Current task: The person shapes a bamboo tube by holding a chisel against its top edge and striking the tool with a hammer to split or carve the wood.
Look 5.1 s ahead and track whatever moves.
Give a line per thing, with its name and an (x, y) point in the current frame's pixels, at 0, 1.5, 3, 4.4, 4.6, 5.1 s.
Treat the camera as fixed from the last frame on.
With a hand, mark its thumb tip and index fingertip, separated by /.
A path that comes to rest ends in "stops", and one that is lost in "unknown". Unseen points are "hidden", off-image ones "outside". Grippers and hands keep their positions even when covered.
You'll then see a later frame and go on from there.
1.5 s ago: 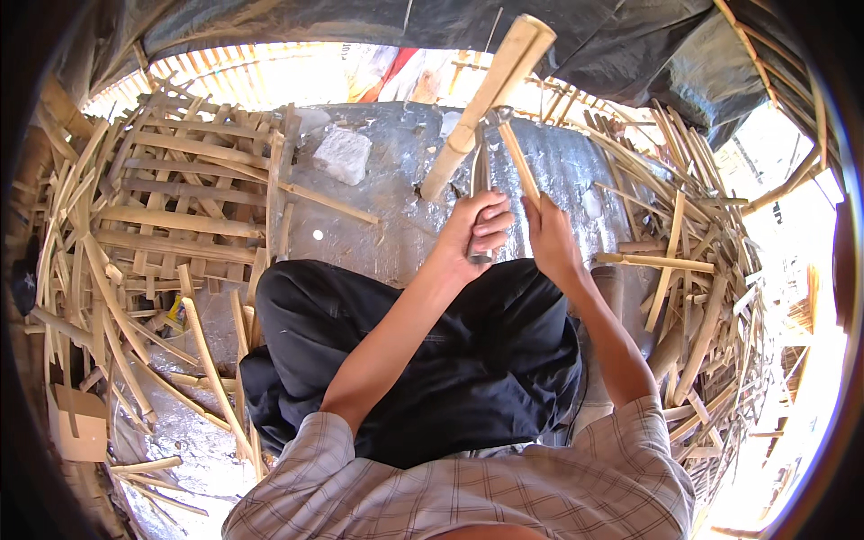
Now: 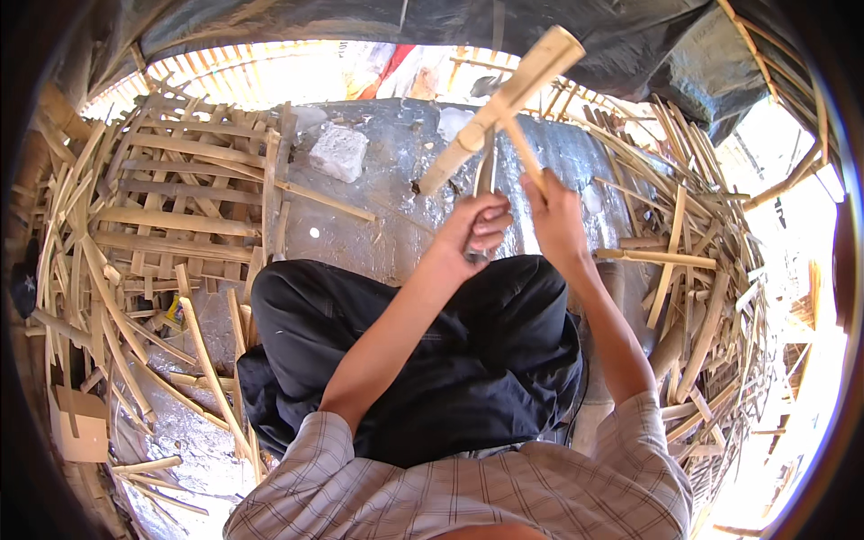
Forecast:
split bamboo tube: (487, 119) (422, 93) (465, 111) (486, 119) (481, 112) (477, 102)
metal chisel: (483, 189) (443, 168) (473, 184) (484, 194) (475, 187) (467, 183)
hammer with wooden handle: (522, 148) (495, 132) (561, 141) (555, 170) (624, 125) (583, 116)
left hand: (502, 196)/(488, 208) (470, 175)/(455, 188) (498, 194)/(484, 202) (501, 202)/(492, 207) (493, 198)/(486, 202) (477, 189)/(467, 199)
right hand: (535, 173)/(546, 187) (509, 156)/(526, 172) (553, 178)/(558, 204) (553, 202)/(560, 222) (565, 170)/(566, 190) (545, 160)/(543, 171)

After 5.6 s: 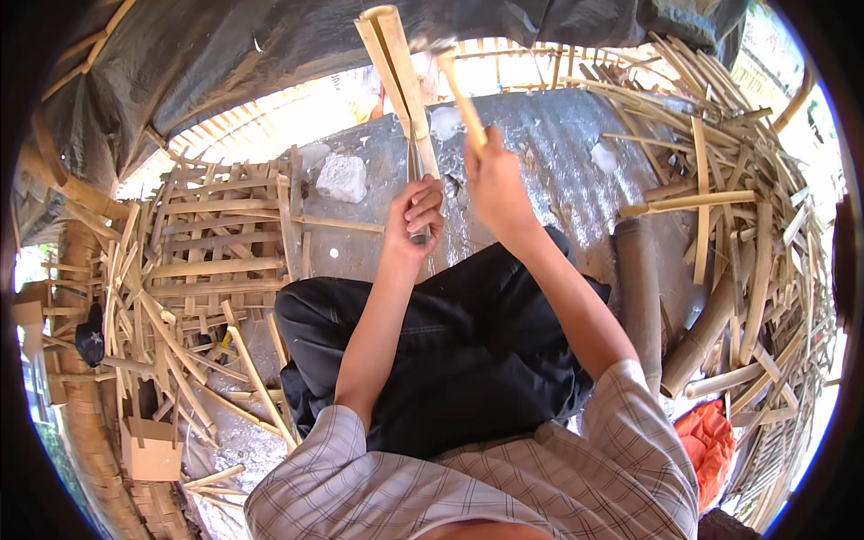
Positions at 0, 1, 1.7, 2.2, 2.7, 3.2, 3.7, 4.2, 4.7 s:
split bamboo tube: (409, 111) (355, 122) (422, 94) (453, 97) (440, 96) (425, 116) (463, 120) (451, 113) (415, 103)
metal chisel: (414, 178) (331, 155) (375, 107) (419, 123) (406, 125) (392, 148) (419, 177) (411, 176) (394, 159)
hammer with wooden handle: (466, 108) (499, 199) (500, 200) (492, 202) stops
left hand: (426, 178)/(415, 196) (345, 153)/(335, 170) (358, 131)/(357, 119) (405, 143)/(403, 133) (393, 150)/(390, 140) (381, 177)/(376, 164) (401, 195)/(393, 185) (424, 183)/(421, 179) (407, 163)/(402, 168)
right hand: (467, 163)/(483, 158) (489, 201)/(496, 209) (489, 209)/(499, 213) stops

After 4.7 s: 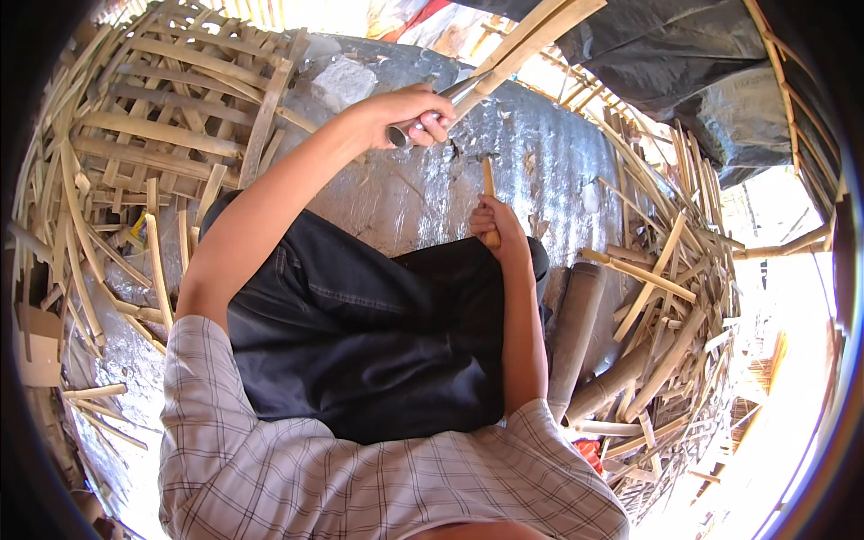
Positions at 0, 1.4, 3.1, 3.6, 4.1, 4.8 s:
split bamboo tube: (504, 65) (488, 49) (493, 62) (492, 62) (492, 62) (477, 52)
hammer with wooden handle: (489, 188) (542, 82) (521, 114) (573, 82) (551, 96) (543, 79)
left hand: (456, 115)/(445, 116) (455, 120)/(439, 120) (459, 137)/(443, 134) (456, 131)/(441, 130) (457, 132)/(442, 130) (444, 124)/(429, 121)
right hand: (481, 196)/(489, 206) (545, 115)/(550, 137) (514, 133)/(526, 152) (552, 110)/(547, 130) (537, 120)/(541, 143) (538, 110)/(545, 134)

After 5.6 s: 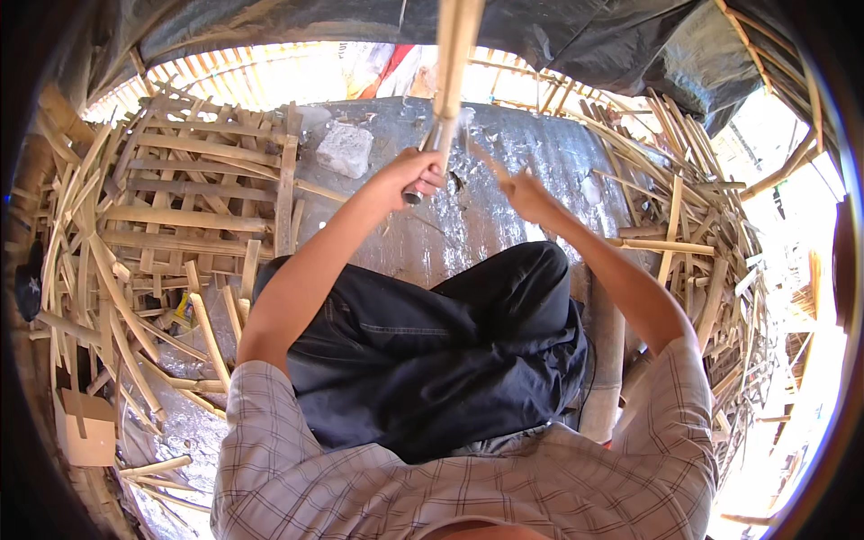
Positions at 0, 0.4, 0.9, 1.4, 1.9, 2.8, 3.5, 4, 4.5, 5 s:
split bamboo tube: (450, 92) (422, 92) (444, 105) (451, 101) (463, 98) (436, 98) (458, 110) stops
metal chisel: (431, 147) (405, 144) (422, 157) (426, 161) (433, 163) (420, 159) (415, 160) (406, 155) stops
hammer with wooden handle: (489, 162) (538, 39) (497, 65) (497, 86) (493, 109) (473, 177) (461, 202) (447, 218) stops
left hand: (437, 162)/(423, 167) (425, 156)/(409, 160) (438, 174)/(425, 174) (444, 178)/(431, 178) (448, 181)/(437, 181) (438, 173)/(425, 176) (428, 166)/(411, 171) (415, 163)/(404, 167) stops
right hand: (496, 178)/(512, 189) (540, 76)/(536, 107) (502, 101)/(513, 128) (502, 113)/(515, 135) (501, 137)/(515, 159) (486, 198)/(498, 211) (467, 226)/(476, 234) (457, 240)/(465, 242) stops

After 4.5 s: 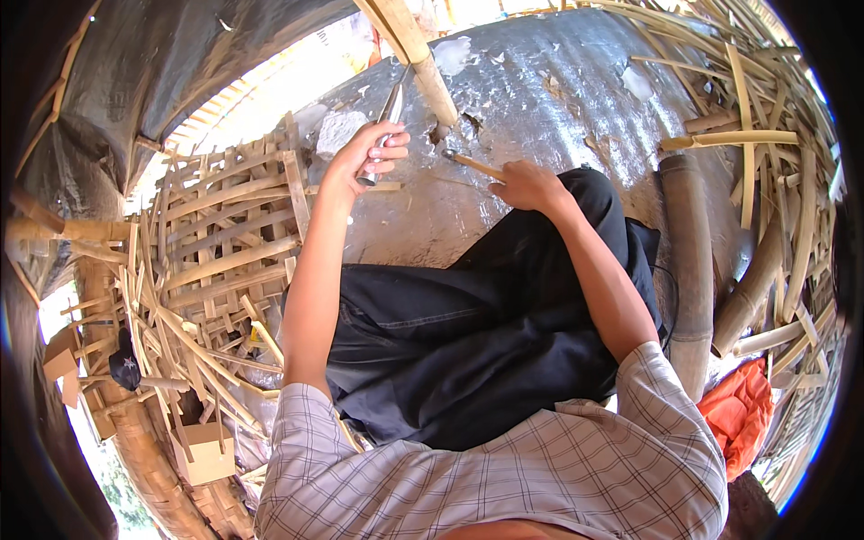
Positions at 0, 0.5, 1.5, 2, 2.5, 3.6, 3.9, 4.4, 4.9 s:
metal chisel: (386, 123) (389, 123) (397, 123) (400, 126) (403, 124) stops
left hand: (402, 125)/(395, 132) (406, 126)/(397, 132) (415, 129)/(409, 132) (417, 132)/(406, 140) (420, 132)/(406, 140) (421, 132)/(407, 139) (422, 133)/(410, 139) stops

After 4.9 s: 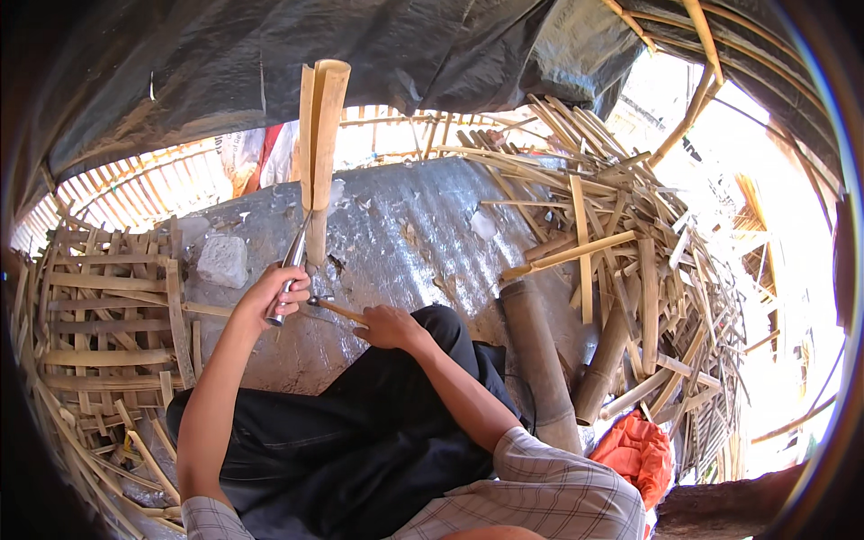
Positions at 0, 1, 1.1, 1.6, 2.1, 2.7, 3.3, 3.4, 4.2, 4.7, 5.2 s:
split bamboo tube: (317, 184) (311, 181) (310, 182) (328, 193) (325, 187) (322, 186) (328, 186) (325, 186) (330, 190) (333, 190) (316, 184)

